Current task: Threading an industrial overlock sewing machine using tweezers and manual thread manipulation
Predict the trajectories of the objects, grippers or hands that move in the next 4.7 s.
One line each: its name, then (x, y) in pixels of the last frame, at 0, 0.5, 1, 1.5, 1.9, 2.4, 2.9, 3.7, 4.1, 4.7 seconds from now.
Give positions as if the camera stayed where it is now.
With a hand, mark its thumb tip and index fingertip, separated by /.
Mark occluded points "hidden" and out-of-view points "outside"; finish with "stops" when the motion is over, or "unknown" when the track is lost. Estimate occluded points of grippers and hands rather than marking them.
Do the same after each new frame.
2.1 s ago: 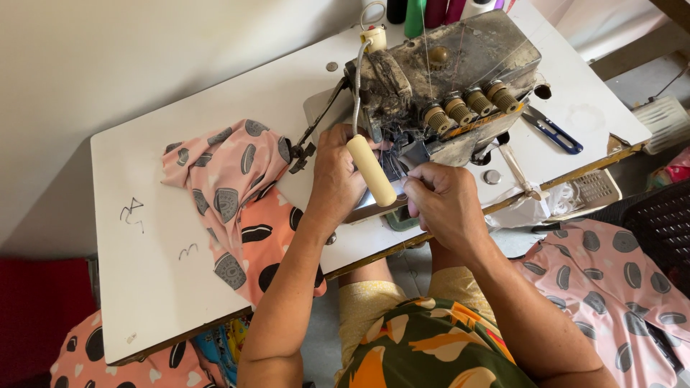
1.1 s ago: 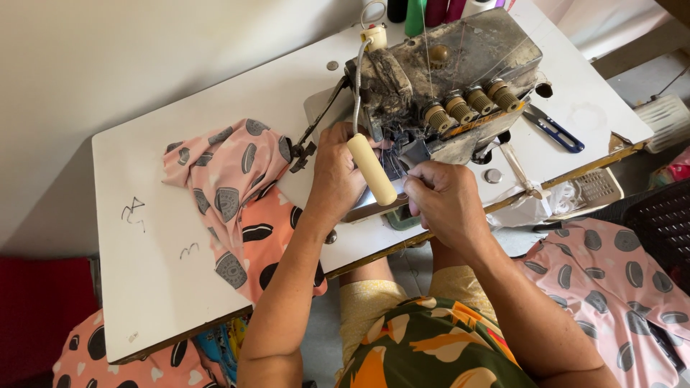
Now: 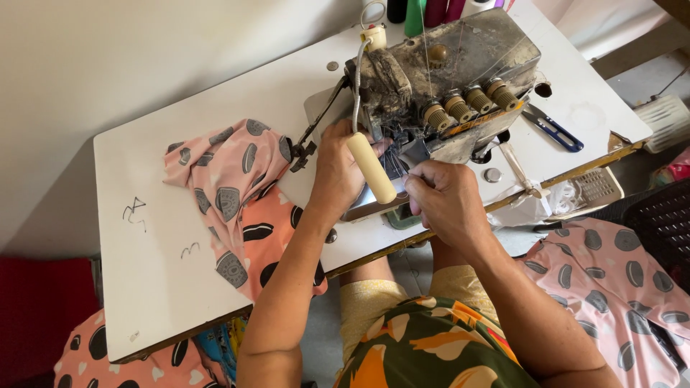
metal tweezers: (405, 170) (405, 170) (404, 170) (407, 171) (405, 171) (406, 171) (406, 170) (407, 171) (406, 172) (420, 185)
left hand: (385, 148)/(375, 147) (386, 148)/(371, 152) (387, 146)/(369, 150) (389, 148)/(369, 153) (385, 149)/(370, 150) (388, 147)/(371, 149) (386, 150)/(371, 150) (389, 148)/(369, 153) (390, 150)/(371, 150) (366, 158)/(366, 151)
right hand: (408, 182)/(404, 199) (407, 182)/(404, 197) (405, 183)/(403, 200) (408, 184)/(407, 200) (410, 184)/(406, 197) (409, 182)/(405, 198) (414, 182)/(408, 193) (413, 183)/(409, 195) (416, 179)/(414, 197) (422, 201)/(425, 199)

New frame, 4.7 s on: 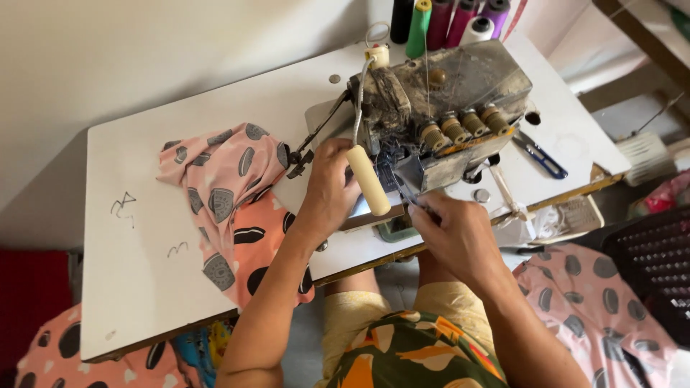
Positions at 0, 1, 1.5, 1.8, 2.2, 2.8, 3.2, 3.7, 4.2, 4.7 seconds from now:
metal tweezers: (413, 198) (402, 191) (399, 192) (401, 190) (399, 179) (395, 175) (391, 173) (396, 178) (410, 205) (408, 205)
left hand: (363, 169)/(363, 162) (330, 221)/(339, 216) (327, 210)/(335, 208) (325, 210)/(333, 207) (329, 211)/(336, 207) (322, 211)/(332, 208) (325, 212)/(332, 207) (326, 219)/(335, 215) (360, 187)/(350, 174) (379, 230)/(380, 230)
right hand: (414, 214)/(417, 213) (401, 201)/(396, 203) (400, 203)/(397, 206) (404, 208)/(400, 212) (402, 192)/(405, 195) (402, 188)/(405, 200) (401, 187)/(402, 202) (397, 184)/(400, 195) (410, 219)/(412, 221) (390, 206)/(390, 203)

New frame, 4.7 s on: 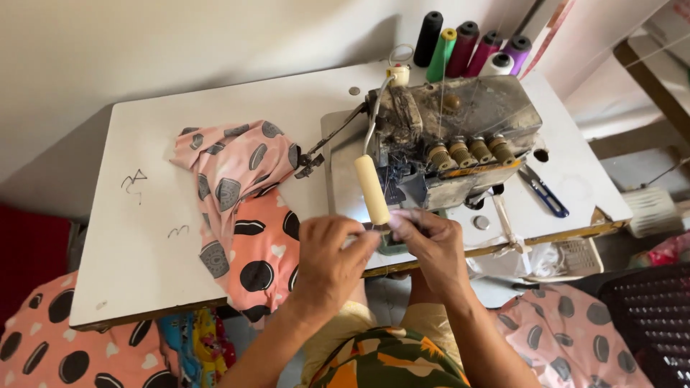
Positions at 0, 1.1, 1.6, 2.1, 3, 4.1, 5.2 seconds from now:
metal tweezers: (404, 221) (421, 254) (580, 248) (490, 265) hidden (415, 238) (404, 238)
blue thread snips: (543, 191) (543, 191) (532, 182) (534, 236) (540, 199) (522, 190) (522, 190)
left hand: (374, 241)/(374, 241) (400, 247)/(402, 244) (404, 248)/(407, 248) (406, 239)/(413, 241) (405, 252)/(408, 242) (392, 226)/(384, 242) (372, 222)/(386, 227)
right hand: (387, 219)/(387, 217) (411, 260)/(403, 260) (519, 187)/(542, 182) (497, 239)/(507, 227) (547, 206)/(543, 210) (428, 253)/(427, 234) (413, 250)/(414, 233)

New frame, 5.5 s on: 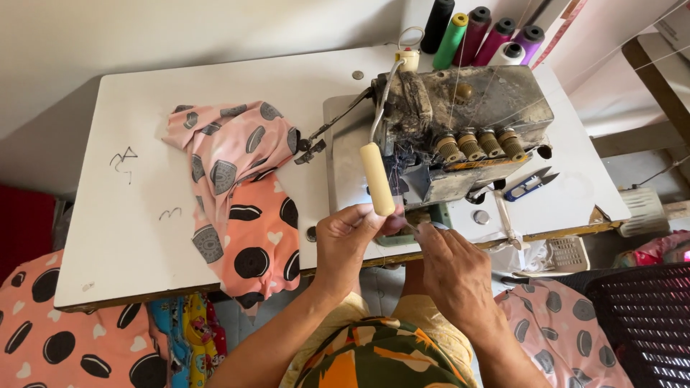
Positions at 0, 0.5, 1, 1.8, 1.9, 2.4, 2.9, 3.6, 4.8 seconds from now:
metal tweezers: (411, 225) (416, 202) (413, 197) (403, 190) stops
left hand: (383, 214)/(395, 212) (389, 177)/(385, 160) (396, 174)/(389, 165) (388, 177)/(390, 165) (388, 177)/(391, 166) (388, 176)/(390, 165) (386, 175)/(389, 164) (363, 175)/(379, 156) (389, 161)/(381, 160)
right hand: (427, 237)/(421, 229) (427, 223)/(424, 239) (422, 219)/(417, 226) (409, 205)/(402, 211) stops

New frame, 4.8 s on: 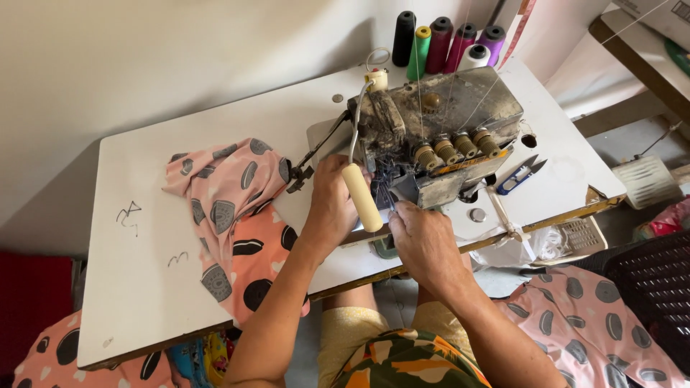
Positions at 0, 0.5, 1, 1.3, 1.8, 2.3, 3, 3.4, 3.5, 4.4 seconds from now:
metal tweezers: (392, 202) (389, 204) (393, 219) (395, 212) (386, 201) (384, 199) (405, 223) (569, 171) (557, 164) (567, 176)
left hand: (372, 178)/(365, 178) (326, 188)/(331, 188) (344, 208)/(343, 219) (362, 208)/(363, 208) (364, 208)/(361, 210) (365, 206)/(360, 212) (349, 202)/(343, 195) (332, 203)/(324, 197) (360, 210)/(342, 193) (344, 204)/(343, 189)
right hand: (395, 215)/(396, 226) (391, 222)/(396, 232) (400, 245)/(407, 247) (394, 230)/(405, 229) (392, 215)/(399, 226) (389, 211)/(396, 224) (404, 238)/(415, 254) (566, 186)/(574, 170) (563, 179)/(564, 164) (525, 258)/(558, 240)

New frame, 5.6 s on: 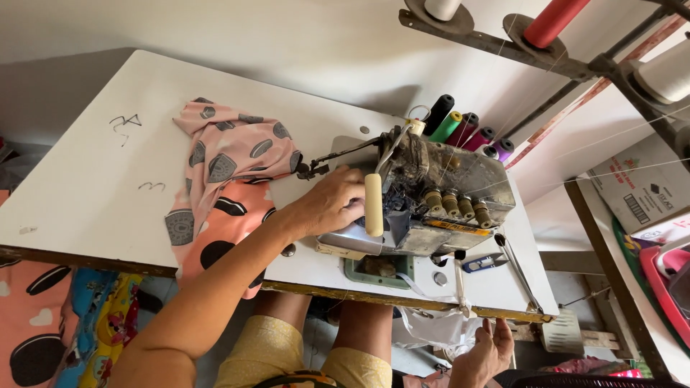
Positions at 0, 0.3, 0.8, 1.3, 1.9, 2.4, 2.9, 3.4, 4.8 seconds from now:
left hand: (360, 203)/(354, 210) (368, 211)/(353, 208) (360, 195)/(365, 189) (366, 206)/(367, 197) (364, 201)/(371, 190) (363, 192)/(357, 192) (360, 208)/(366, 187) (364, 195)/(359, 191) (362, 183)/(358, 183)
right hand: (481, 332)/(500, 320) (479, 331)/(499, 320) (481, 328)/(499, 319) (481, 330)/(500, 320) (482, 331)/(499, 321) (480, 326)/(497, 318) (480, 325)/(496, 317) (478, 325)/(494, 318) (492, 315)/(506, 311)

